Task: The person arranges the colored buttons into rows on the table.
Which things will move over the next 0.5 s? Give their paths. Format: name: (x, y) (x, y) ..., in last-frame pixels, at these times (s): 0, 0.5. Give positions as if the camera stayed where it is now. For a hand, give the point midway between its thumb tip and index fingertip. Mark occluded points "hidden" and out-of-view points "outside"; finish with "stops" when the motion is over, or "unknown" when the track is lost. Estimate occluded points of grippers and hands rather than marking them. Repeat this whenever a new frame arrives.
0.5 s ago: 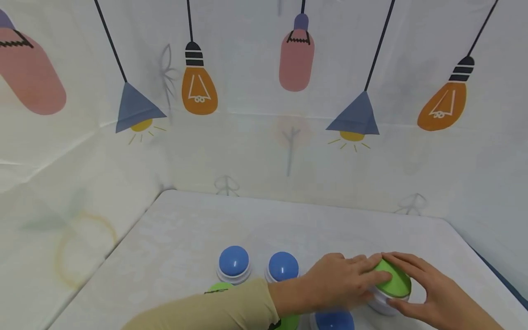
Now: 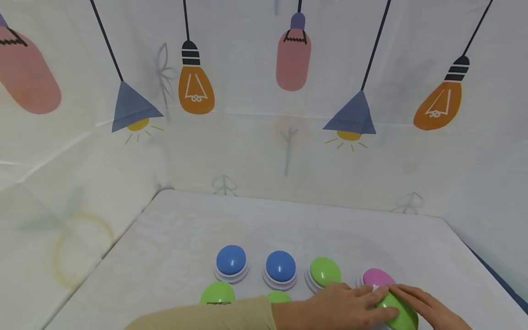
green button with white base: (398, 313) (388, 321)
right hand: (398, 322) outside

